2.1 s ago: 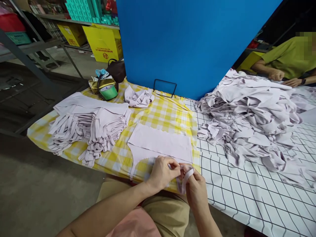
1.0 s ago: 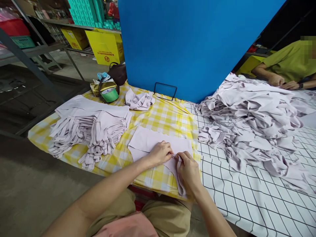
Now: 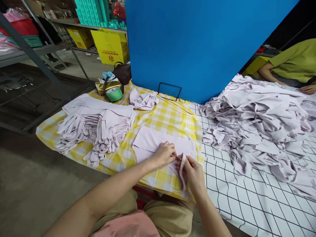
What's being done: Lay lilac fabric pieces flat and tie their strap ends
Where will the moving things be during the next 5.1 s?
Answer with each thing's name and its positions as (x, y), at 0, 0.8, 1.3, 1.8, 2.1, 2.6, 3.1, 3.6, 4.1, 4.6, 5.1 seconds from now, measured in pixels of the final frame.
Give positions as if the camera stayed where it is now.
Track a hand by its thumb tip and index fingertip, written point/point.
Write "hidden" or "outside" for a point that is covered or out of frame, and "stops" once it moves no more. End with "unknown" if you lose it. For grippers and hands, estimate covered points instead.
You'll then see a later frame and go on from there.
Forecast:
lilac fabric top with straps: (165, 149) (165, 150) (164, 149) (158, 150) (155, 151) (157, 149) (156, 148) (158, 148) (159, 148) (163, 147) (166, 147)
left hand: (176, 157)/(176, 157) (161, 164)/(169, 151) (145, 161)/(149, 148) (144, 159)/(148, 148) (140, 164)/(149, 159) (144, 166)/(146, 166) (141, 165)/(145, 168) (138, 167)/(138, 171) (140, 166)/(137, 170) (148, 151)/(150, 151) (152, 147)/(152, 148)
right hand: (182, 157)/(177, 158) (178, 214)/(180, 206) (132, 204)/(130, 206) (150, 212)/(143, 191) (146, 171)/(145, 178) (141, 169)/(143, 183) (141, 170)/(144, 183) (143, 175)/(145, 179) (144, 169)/(140, 166) (155, 151)/(155, 156) (160, 149)/(156, 152)

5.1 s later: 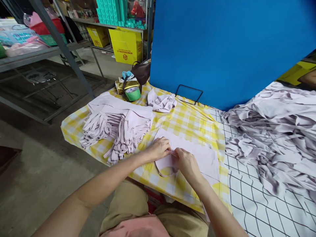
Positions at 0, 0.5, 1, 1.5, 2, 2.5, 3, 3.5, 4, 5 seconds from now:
lilac fabric top with straps: (186, 153) (185, 153) (186, 154) (186, 153) (185, 155) (183, 156) (178, 153) (182, 156) (137, 141) (124, 119)
left hand: (171, 152)/(170, 153) (171, 152)/(169, 152) (170, 152)/(169, 152) (168, 149)/(167, 152) (166, 152)/(169, 155) (167, 158)/(168, 155) (158, 135)/(159, 130) (163, 136)/(163, 136) (66, 94)/(68, 97) unknown
right hand: (179, 156)/(175, 158) (179, 155)/(175, 157) (179, 154)/(174, 156) (174, 153)/(170, 153) (163, 193)/(163, 184) (157, 205)/(156, 191) (221, 167)/(215, 164) (221, 153)/(225, 159) (218, 136)/(213, 141) (188, 124)/(188, 119)

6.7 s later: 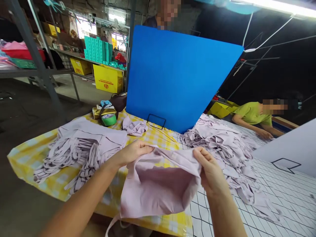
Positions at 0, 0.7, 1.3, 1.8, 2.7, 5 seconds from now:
lilac fabric top with straps: (160, 183) (146, 192) (156, 174) (149, 200) (150, 202) (163, 211)
left hand: (153, 149)/(151, 156) (148, 165)/(148, 168) (114, 172)/(123, 157) (127, 176)/(132, 169) (136, 174)/(136, 175) (125, 168)/(123, 170)
right hand: (192, 150)/(193, 156) (155, 167)/(154, 171) (193, 188)/(189, 180) (180, 192)/(177, 187) (180, 188)/(179, 193) (209, 212)/(208, 206)

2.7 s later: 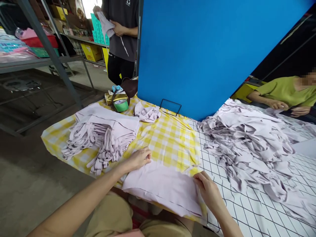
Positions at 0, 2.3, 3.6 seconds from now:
lilac fabric top with straps: (163, 186) (181, 202) (165, 166)
left hand: (149, 160)/(149, 160) (139, 156)/(136, 157) (145, 160)/(151, 149)
right hand: (196, 177)/(194, 182) (236, 212)/(235, 204) (188, 174)/(187, 163)

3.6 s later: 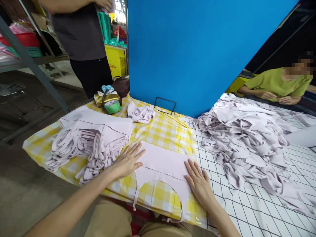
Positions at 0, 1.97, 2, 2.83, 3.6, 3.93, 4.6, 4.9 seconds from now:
left hand: (141, 164)/(146, 151) (189, 212)/(193, 187) (194, 221)/(198, 192) (205, 210)/(199, 226) (174, 177)/(174, 177) (174, 172)/(176, 174) stops
right hand: (186, 175)/(184, 163) outside outside (204, 217)/(197, 211) (192, 189)/(186, 187) (186, 177)/(179, 176) (183, 174)/(179, 173) (182, 171)/(179, 172)

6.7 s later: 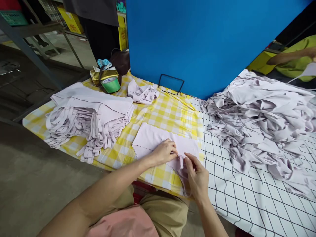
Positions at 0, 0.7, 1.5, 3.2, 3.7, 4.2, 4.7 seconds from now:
lilac fabric top with straps: (165, 146) (166, 148) (165, 148) (166, 151) (167, 149) (157, 150) (161, 148)
left hand: (177, 155)/(179, 156) (182, 161)/(189, 157) (181, 160)/(189, 154) (150, 149)/(157, 140) (149, 149)/(158, 140) (165, 181)/(160, 191) (154, 165)/(151, 174)
right hand: (187, 158)/(184, 155) (182, 171)/(181, 174) (197, 200)/(192, 199) (152, 230)/(148, 222) unknown

